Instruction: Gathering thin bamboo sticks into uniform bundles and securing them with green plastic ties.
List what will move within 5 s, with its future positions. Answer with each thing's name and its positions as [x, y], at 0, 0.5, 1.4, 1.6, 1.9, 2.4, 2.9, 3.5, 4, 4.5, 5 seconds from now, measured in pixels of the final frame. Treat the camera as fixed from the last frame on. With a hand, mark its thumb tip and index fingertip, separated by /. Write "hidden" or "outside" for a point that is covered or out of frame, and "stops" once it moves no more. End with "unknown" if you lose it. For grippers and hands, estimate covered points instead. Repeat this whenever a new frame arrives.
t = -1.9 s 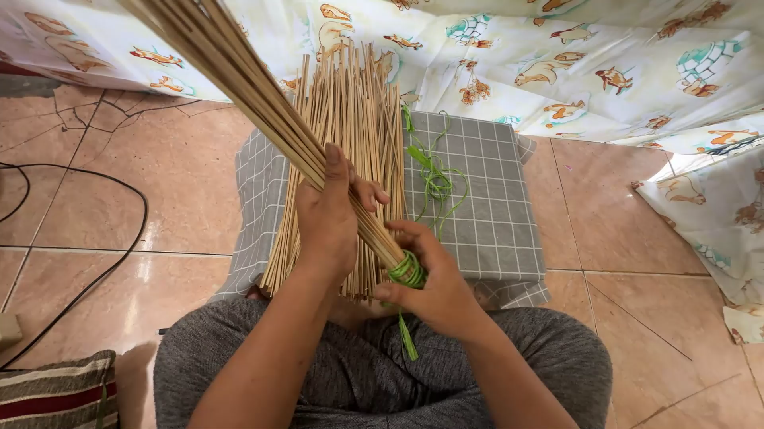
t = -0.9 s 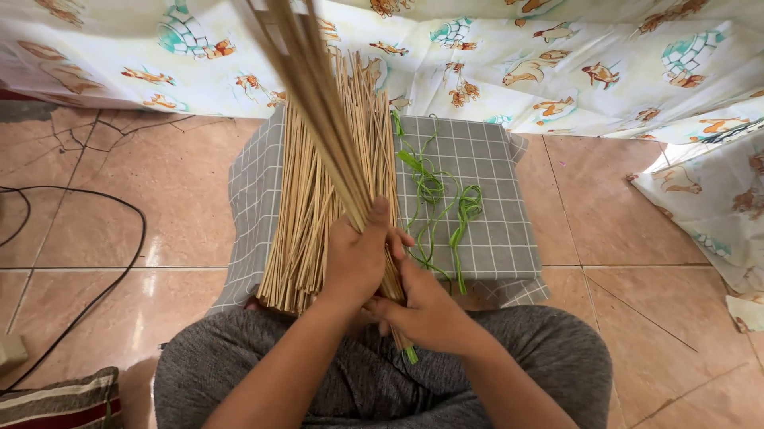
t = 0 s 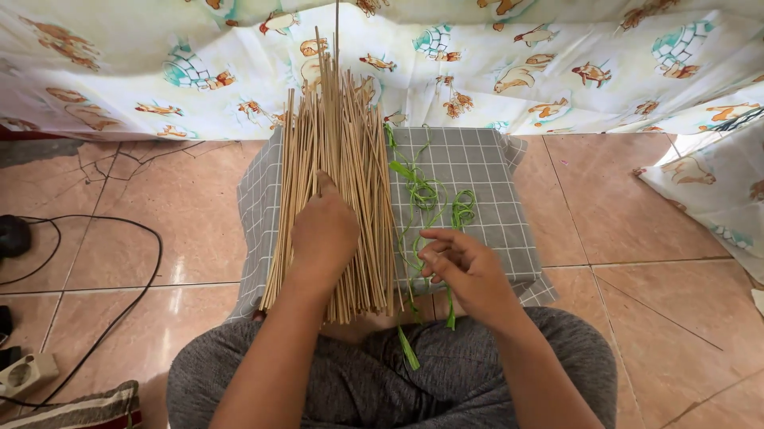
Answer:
left hand: [337, 206]/[317, 177] [359, 213]/[345, 180] [274, 228]/[263, 217] [287, 231]/[273, 233] [296, 232]/[276, 238] [313, 228]/[290, 228] [300, 241]/[283, 234] [291, 234]/[279, 243] [297, 236]/[283, 231] [298, 234]/[277, 224] [306, 217]/[275, 205]
right hand: [428, 255]/[422, 232] [427, 258]/[422, 234] [445, 245]/[440, 227] [439, 247]/[435, 230] [455, 242]/[452, 223] [503, 228]/[532, 217] [520, 220]/[545, 206] [505, 223]/[529, 204] [482, 225]/[507, 204] [482, 228]/[508, 206] [475, 232]/[499, 208]

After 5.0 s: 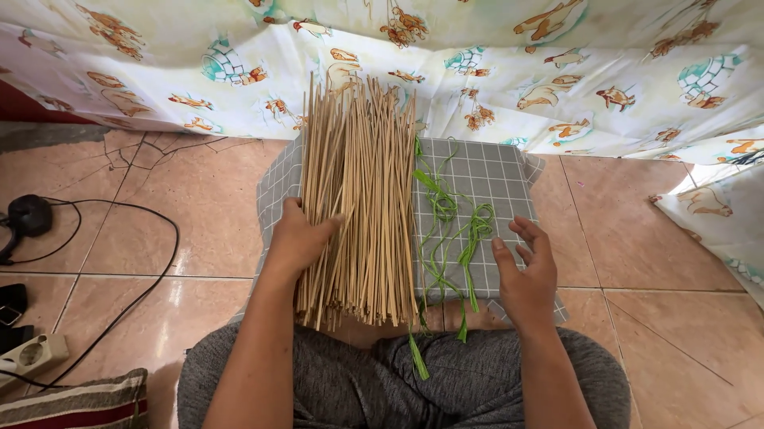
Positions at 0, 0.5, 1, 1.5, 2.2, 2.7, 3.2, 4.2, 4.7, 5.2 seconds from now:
bundle of thin bamboo sticks: [318, 203] [316, 191] [431, 165] [585, 161] [557, 147] [546, 144] [673, 179] [625, 155] [399, 117] [342, 148]
left hand: [332, 217]/[301, 203] [333, 213]/[329, 211] [451, 259]/[455, 234] [480, 263]/[482, 234] [484, 247]/[455, 266] [501, 267]/[499, 270] [542, 275]/[538, 253] [535, 255]/[515, 277] [467, 218]/[469, 214] [433, 246]/[450, 260]
right hand: [494, 241]/[518, 220] [489, 244]/[509, 221] [484, 271]/[496, 176] [456, 222]/[470, 194] [451, 195]/[459, 185] [486, 185]/[507, 118] [532, 217]/[555, 197] [522, 208]/[527, 213] [540, 250]/[563, 214] [409, 299]/[403, 276]

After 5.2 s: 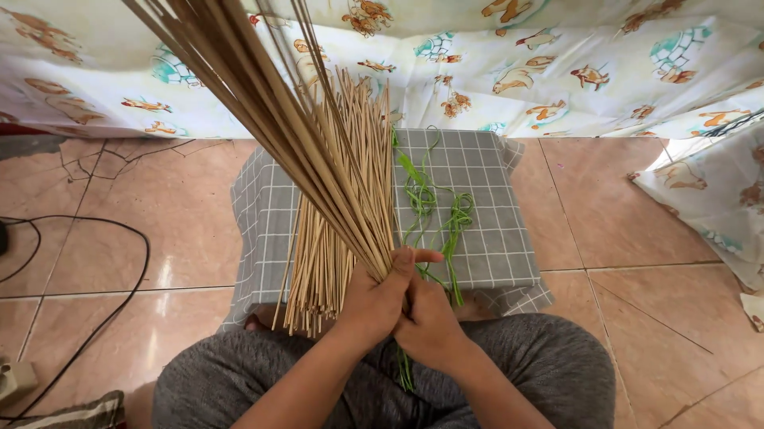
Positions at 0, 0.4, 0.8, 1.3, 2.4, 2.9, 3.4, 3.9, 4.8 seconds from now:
bundle of thin bamboo sticks: [304, 155] [329, 159] [240, 313] [261, 308] [272, 241] [300, 273] [240, 235] [386, 145] [215, 144]
green plastic tie: [415, 185] [415, 185] [415, 185] [438, 199] [630, 253] [475, 207] [442, 238] [415, 264] [427, 228]
left hand: [407, 252]/[426, 264] [410, 276]/[330, 218] [377, 301]/[366, 291] [372, 282]/[362, 262] [387, 214]/[381, 213] [443, 276]/[387, 255] [402, 269]/[400, 278] [458, 286]/[439, 237] [269, 171]/[270, 188]
right hand: [387, 308]/[380, 283] [448, 286]/[453, 273] [423, 325]/[423, 265] [475, 213]/[465, 202] [611, 262]/[604, 253] [473, 238]/[508, 196] [432, 294]/[424, 285] [417, 260]/[433, 274] [432, 250]/[428, 245]

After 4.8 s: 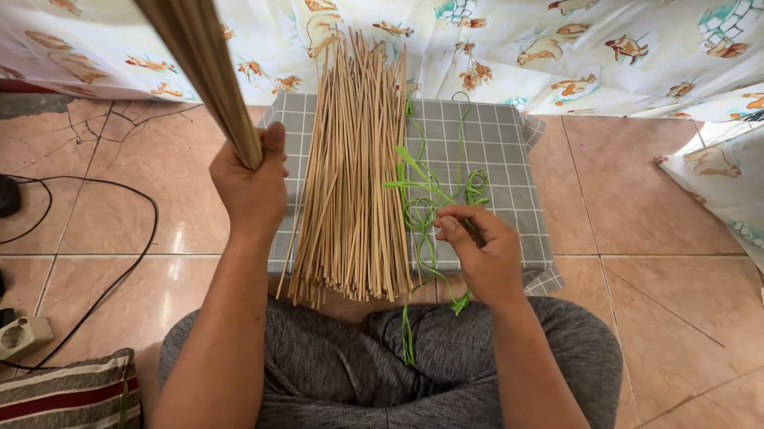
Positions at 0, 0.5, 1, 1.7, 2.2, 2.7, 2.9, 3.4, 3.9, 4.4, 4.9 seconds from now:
bundle of thin bamboo sticks: [221, 95] [245, 97] [195, 88] [166, 72] [153, 71] [169, 70] [175, 85] [240, 86] [454, 111] [578, 148] [605, 133]
green plastic tie: [439, 197] [437, 196] [531, 186] [559, 188] [569, 169] [521, 173] [509, 181] [502, 178] [505, 128] [454, 164] [455, 173]
left hand: [277, 127]/[278, 146] [293, 135]/[292, 155] [272, 142]/[283, 165] [282, 153]/[291, 175] [269, 156]/[278, 182] [276, 146]/[284, 168] [269, 143]/[282, 162] [288, 152]/[290, 169] [438, 213]/[439, 222] [500, 248]/[488, 241] [485, 232]/[468, 251]
right hand: [443, 219]/[439, 214] [447, 217]/[443, 214] [513, 213]/[523, 205] [487, 222]/[527, 198] [493, 206]/[533, 175] [472, 214]/[495, 187] [466, 219]/[489, 190] [460, 218]/[480, 189] [442, 246]/[484, 142] [450, 211]/[469, 207] [463, 190]/[480, 204]

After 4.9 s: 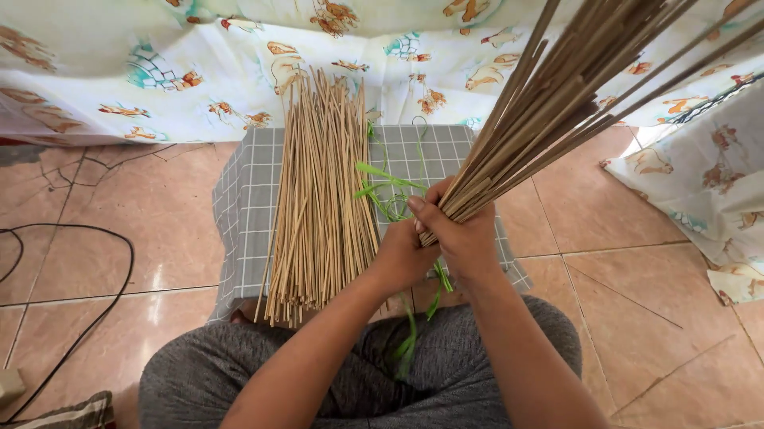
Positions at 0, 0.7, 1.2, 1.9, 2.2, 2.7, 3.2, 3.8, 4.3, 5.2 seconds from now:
bundle of thin bamboo sticks: [519, 143] [418, 130] [274, 150] [272, 167] [294, 151] [215, 265] [269, 275] [266, 273] [207, 259] [158, 217]
green plastic tie: [400, 185] [533, 132] [349, 199] [365, 234] [372, 248] [355, 243] [405, 182] [391, 258] [386, 227] [348, 201]
left hand: [440, 235]/[427, 254] [420, 211]/[402, 241] [347, 193]/[352, 245] [364, 208]/[381, 247] [372, 236]/[279, 185] [370, 267]/[360, 270] [396, 262]/[348, 266] [405, 247]/[406, 221] [366, 215]/[361, 211] [298, 184]/[292, 190]
right hand: [411, 199]/[427, 209] [578, 137]/[527, 131] [350, 282]/[361, 264] [372, 266]/[382, 273] [399, 255]/[412, 263] [382, 292]/[387, 270] [433, 232]/[460, 173] [404, 252]/[399, 269] [384, 266]/[371, 264] [404, 326]/[396, 313]

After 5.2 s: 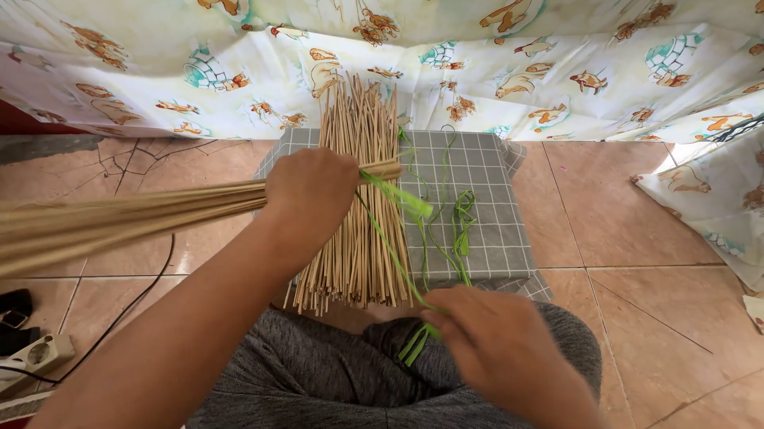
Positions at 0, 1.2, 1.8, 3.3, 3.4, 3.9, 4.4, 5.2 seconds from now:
bundle of thin bamboo sticks: [209, 203] [253, 279] [265, 296] [208, 308] [216, 300] [230, 284] [240, 331] [212, 297]
green plastic tie: [382, 197] [447, 285] [455, 300] [384, 273] [395, 292] [417, 274] [448, 304] [384, 240]
left hand: [334, 179]/[328, 186] [416, 276]/[399, 270] [421, 289]/[403, 290] [408, 307]/[338, 275] [385, 286]/[351, 285] [387, 265]/[369, 268] [416, 324]/[399, 319] [362, 252]/[339, 259]
right hand: [431, 317]/[424, 305] [435, 282]/[421, 256] [435, 251]/[427, 248] [421, 392]/[430, 382] [479, 379]/[452, 352] [455, 379]/[461, 377] [449, 337]/[451, 336] [410, 375]/[388, 353]

